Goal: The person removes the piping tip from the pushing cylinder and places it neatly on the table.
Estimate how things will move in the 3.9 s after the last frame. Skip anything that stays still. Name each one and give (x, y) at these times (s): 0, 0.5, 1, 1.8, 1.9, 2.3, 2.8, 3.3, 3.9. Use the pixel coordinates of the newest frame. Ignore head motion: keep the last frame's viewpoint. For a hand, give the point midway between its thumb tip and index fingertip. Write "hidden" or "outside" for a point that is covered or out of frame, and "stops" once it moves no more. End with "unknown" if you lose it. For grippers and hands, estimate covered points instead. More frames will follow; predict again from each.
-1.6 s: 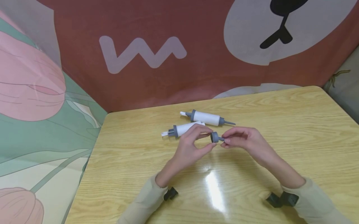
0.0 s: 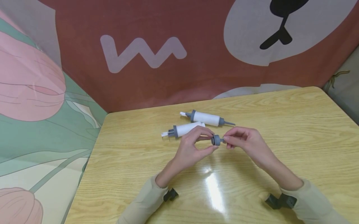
long gray piping tip: (222, 140) (222, 141) (213, 143) (213, 142) (213, 142) (212, 142) (214, 144) (214, 143) (215, 141)

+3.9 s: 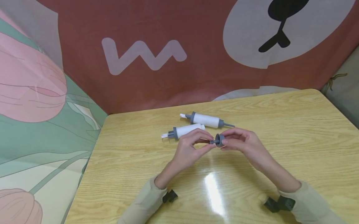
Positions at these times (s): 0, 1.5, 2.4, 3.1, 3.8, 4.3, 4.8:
gray screw collar: (220, 141) (223, 137) (225, 136) stops
long gray piping tip: (214, 142) (213, 139) (211, 138) (209, 137) (209, 138) stops
left hand: (216, 145) (213, 143) (210, 141) (207, 140) (207, 141) stops
right hand: (222, 140) (226, 136) (227, 135) (228, 134) (230, 135) stops

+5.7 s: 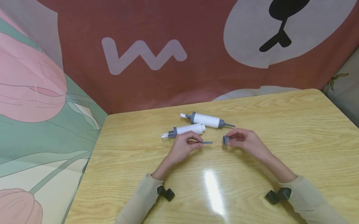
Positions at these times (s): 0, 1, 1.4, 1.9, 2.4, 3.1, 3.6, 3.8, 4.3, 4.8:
left hand: (205, 144) (204, 145) (204, 146) (204, 147) (203, 148) (203, 147) (195, 130) (190, 123) (186, 110) (191, 107)
right hand: (228, 140) (227, 143) (227, 143) (225, 144) (226, 144) (227, 142) (239, 126) (241, 124) (237, 118) (234, 116)

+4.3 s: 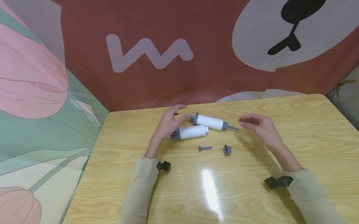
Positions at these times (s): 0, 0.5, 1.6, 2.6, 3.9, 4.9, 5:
white piping cylinder with gray nozzle: (210, 122) (210, 122) (210, 123) (210, 124) (214, 116) (222, 114) (222, 114)
left hand: (190, 111) (194, 108) (198, 117) (200, 118) (203, 114) (207, 114) (207, 114)
right hand: (242, 121) (238, 119) (233, 126) (229, 128) (233, 118) (242, 114) (242, 113)

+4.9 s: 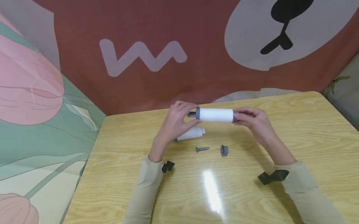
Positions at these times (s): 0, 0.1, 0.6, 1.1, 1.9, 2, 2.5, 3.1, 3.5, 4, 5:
left hand: (202, 114) (202, 114) (201, 114) (202, 118) (202, 119) (202, 119) (202, 119) (202, 120) stops

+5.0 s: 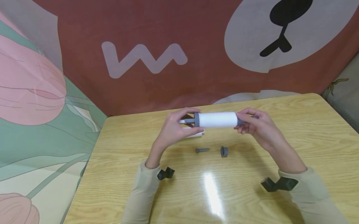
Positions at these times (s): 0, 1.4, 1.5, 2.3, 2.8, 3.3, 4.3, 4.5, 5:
right hand: (238, 116) (237, 117) (237, 116) (237, 116) (242, 110) (241, 114) stops

